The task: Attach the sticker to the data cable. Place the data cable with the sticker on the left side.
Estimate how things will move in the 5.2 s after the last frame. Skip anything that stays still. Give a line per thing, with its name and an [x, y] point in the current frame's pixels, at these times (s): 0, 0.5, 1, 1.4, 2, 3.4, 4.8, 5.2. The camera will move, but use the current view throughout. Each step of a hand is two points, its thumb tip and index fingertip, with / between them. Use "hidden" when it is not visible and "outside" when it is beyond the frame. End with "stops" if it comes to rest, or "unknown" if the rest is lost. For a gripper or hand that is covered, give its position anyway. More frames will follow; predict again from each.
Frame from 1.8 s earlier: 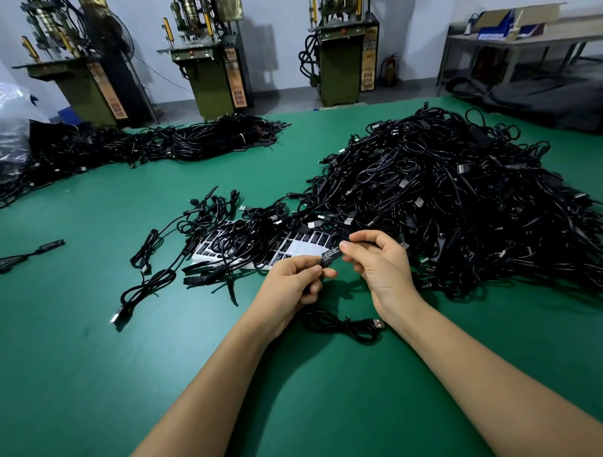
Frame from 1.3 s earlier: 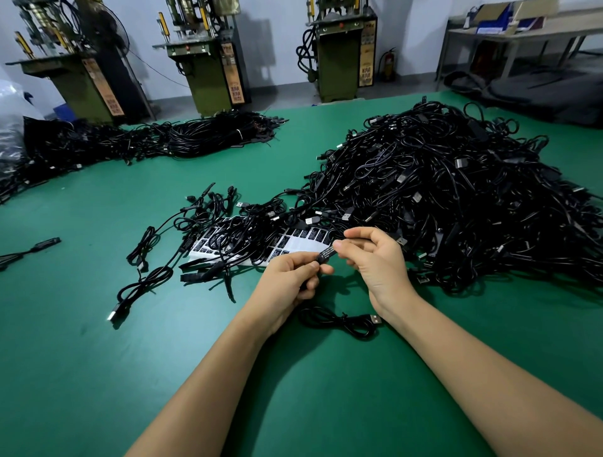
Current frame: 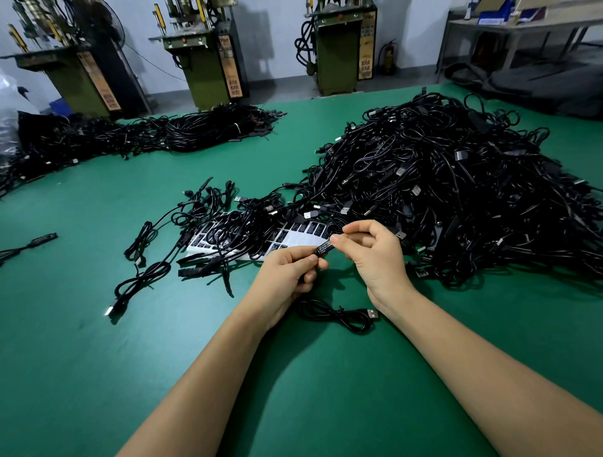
bundled black USB cable: [331, 314] [330, 313] [329, 314] [329, 314] [329, 314] [332, 316] [225, 262] [118, 221]
small black printed sticker: [324, 247] [324, 248] [323, 249] [323, 248] [324, 248] [326, 247] [212, 191] hidden
left hand: [314, 260]/[327, 256] [315, 259]/[326, 257] [318, 254]/[328, 262] [316, 254]/[328, 267] [317, 252]/[327, 268] [320, 248]/[331, 257] [196, 200]/[212, 197] [119, 149]/[121, 147]
right hand: [330, 237]/[344, 231] [331, 238]/[343, 232] [330, 239]/[342, 233] [329, 238]/[342, 233] [329, 238]/[341, 233] [330, 243]/[329, 240] [359, 217]/[339, 236] [351, 222]/[336, 239]

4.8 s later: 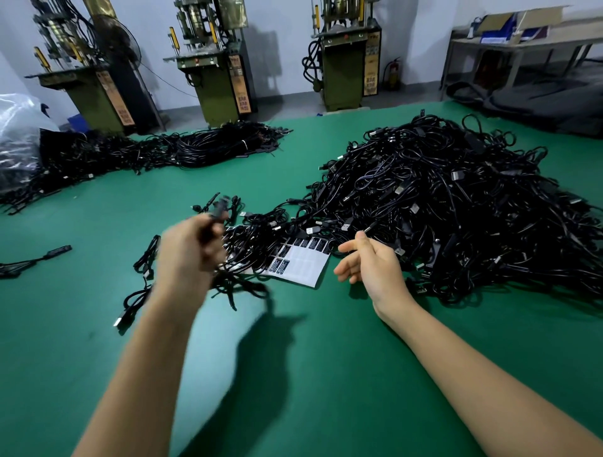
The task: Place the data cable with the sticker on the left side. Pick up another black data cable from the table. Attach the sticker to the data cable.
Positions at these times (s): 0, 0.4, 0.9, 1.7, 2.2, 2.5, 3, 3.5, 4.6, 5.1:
bundled black USB cable: [229, 276] [130, 236] [153, 253] [169, 255] stops
bundled black USB cable: hidden hidden hidden hidden [356, 205] [374, 195] [308, 266] [284, 312] [262, 328] [250, 332]
left hand: [204, 216]/[219, 214] [133, 168]/[136, 166] [208, 214]/[197, 209] [314, 277]/[313, 277] [310, 277]/[312, 274] [310, 273]/[308, 262] [288, 248]/[309, 262] [303, 266]/[309, 258] [274, 255]/[279, 260] [253, 252]/[259, 261]
right hand: [360, 233]/[340, 252] [351, 238]/[337, 254] [348, 242]/[336, 256] [362, 236]/[352, 204] [351, 190]/[348, 184] [382, 168]/[376, 178] [308, 290]/[316, 286] [315, 253]/[324, 270] [347, 242]/[340, 250] [334, 251]/[332, 248]

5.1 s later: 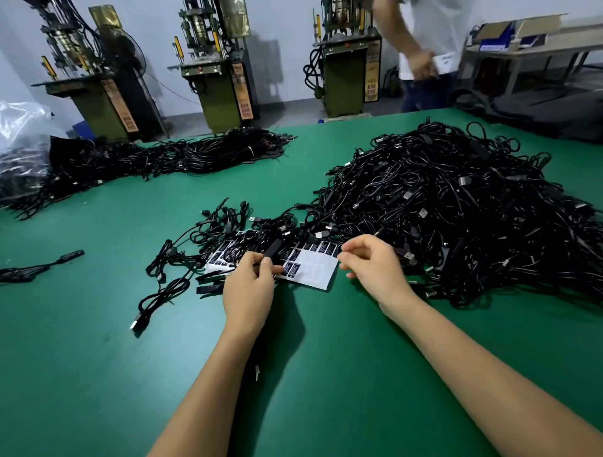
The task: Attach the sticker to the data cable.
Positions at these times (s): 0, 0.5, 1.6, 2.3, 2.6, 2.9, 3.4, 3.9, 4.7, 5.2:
bundled black USB cable: [262, 335] [258, 336] [258, 338] [257, 338] [257, 338] [257, 339] [281, 354] stops
small black printed sticker: [294, 269] hidden [288, 266] [288, 265] [292, 264] [327, 245] [359, 242] [343, 268] [339, 272] [338, 274]
left hand: [264, 256]/[270, 264] [260, 258]/[266, 264] [259, 258]/[265, 264] [260, 257]/[267, 264] [261, 257]/[267, 264] [262, 257]/[271, 264] [326, 274]/[336, 273] [329, 280]/[342, 283] [330, 280]/[336, 276] [330, 281]/[337, 276]
right hand: [343, 255]/[342, 252] [300, 259]/[292, 254] [302, 262]/[294, 256] [303, 262]/[297, 262] [298, 256]/[295, 259] [339, 249]/[336, 243] [365, 252]/[367, 240] [348, 264]/[350, 263] [345, 269]/[347, 269] [345, 269]/[347, 270]

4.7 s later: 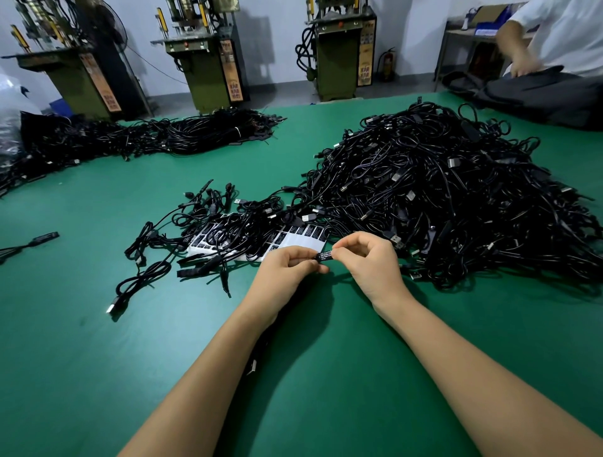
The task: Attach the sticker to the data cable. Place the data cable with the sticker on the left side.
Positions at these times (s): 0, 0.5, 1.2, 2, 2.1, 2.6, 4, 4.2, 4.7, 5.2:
left hand: [316, 263]/[322, 259] [316, 264]/[323, 259] [316, 262]/[321, 258] [317, 257]/[321, 257] [316, 257]/[321, 257] [312, 260]/[320, 256] [313, 250]/[320, 254] [313, 252]/[324, 255] [319, 251]/[320, 262] [312, 248]/[315, 272]
right hand: [332, 252]/[333, 252] [332, 253]/[333, 253] [333, 253]/[333, 253] [333, 252]/[333, 253] [333, 251]/[333, 252] [332, 249]/[332, 250] [341, 236]/[336, 242] [321, 241]/[326, 255] [335, 236]/[329, 258] [331, 240]/[327, 261]

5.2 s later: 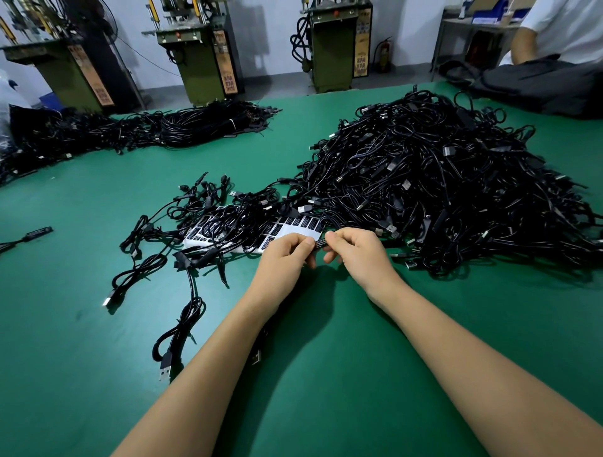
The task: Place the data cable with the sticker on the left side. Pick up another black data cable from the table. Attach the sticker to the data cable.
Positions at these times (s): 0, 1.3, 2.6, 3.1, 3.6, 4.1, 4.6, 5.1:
bundled black USB cable: [269, 329] [147, 252] [134, 254] stops
bundled black USB cable: hidden hidden [291, 232] [293, 234] [283, 232] [272, 221] [281, 215] [298, 239]
bundled black USB cable: hidden hidden [304, 260] [317, 245] [358, 232] [350, 264] stops
left hand: [308, 238]/[311, 262] [244, 224]/[246, 219] [291, 234]/[302, 238] [293, 235]/[306, 237] [285, 233]/[290, 226] [268, 221]/[264, 223] [279, 228]/[284, 221] [281, 226]/[279, 262]
right hand: [327, 231]/[323, 251] [343, 219]/[336, 236] [290, 256]/[303, 260] [317, 231]/[306, 230] [333, 228]/[348, 238] [313, 215]/[322, 233] [331, 214]/[320, 198] [349, 200]/[345, 216]

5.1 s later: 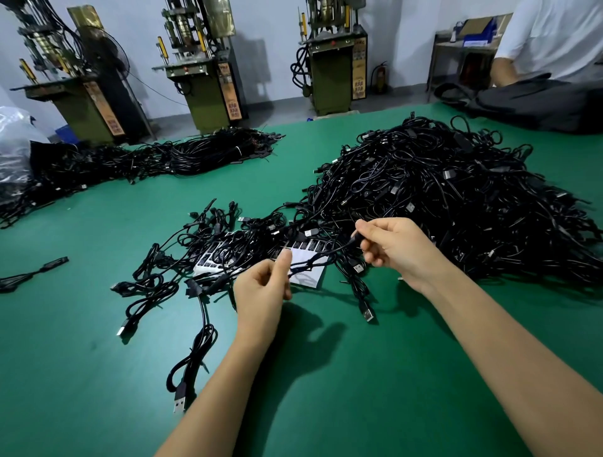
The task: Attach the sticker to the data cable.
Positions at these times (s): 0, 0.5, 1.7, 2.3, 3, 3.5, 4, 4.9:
bundled black USB cable: [306, 264] [328, 284] [271, 325] stops
left hand: [290, 252]/[288, 287] [327, 263]/[344, 280] [248, 258]/[260, 263] [247, 260]/[258, 268] [246, 260]/[258, 265] stops
right hand: [355, 224]/[352, 240] [332, 236]/[332, 249] [347, 253]/[347, 258] [284, 261]/[280, 261] [283, 258]/[278, 258] [283, 258]/[280, 257] [280, 258]/[280, 256] [279, 258]/[275, 253]

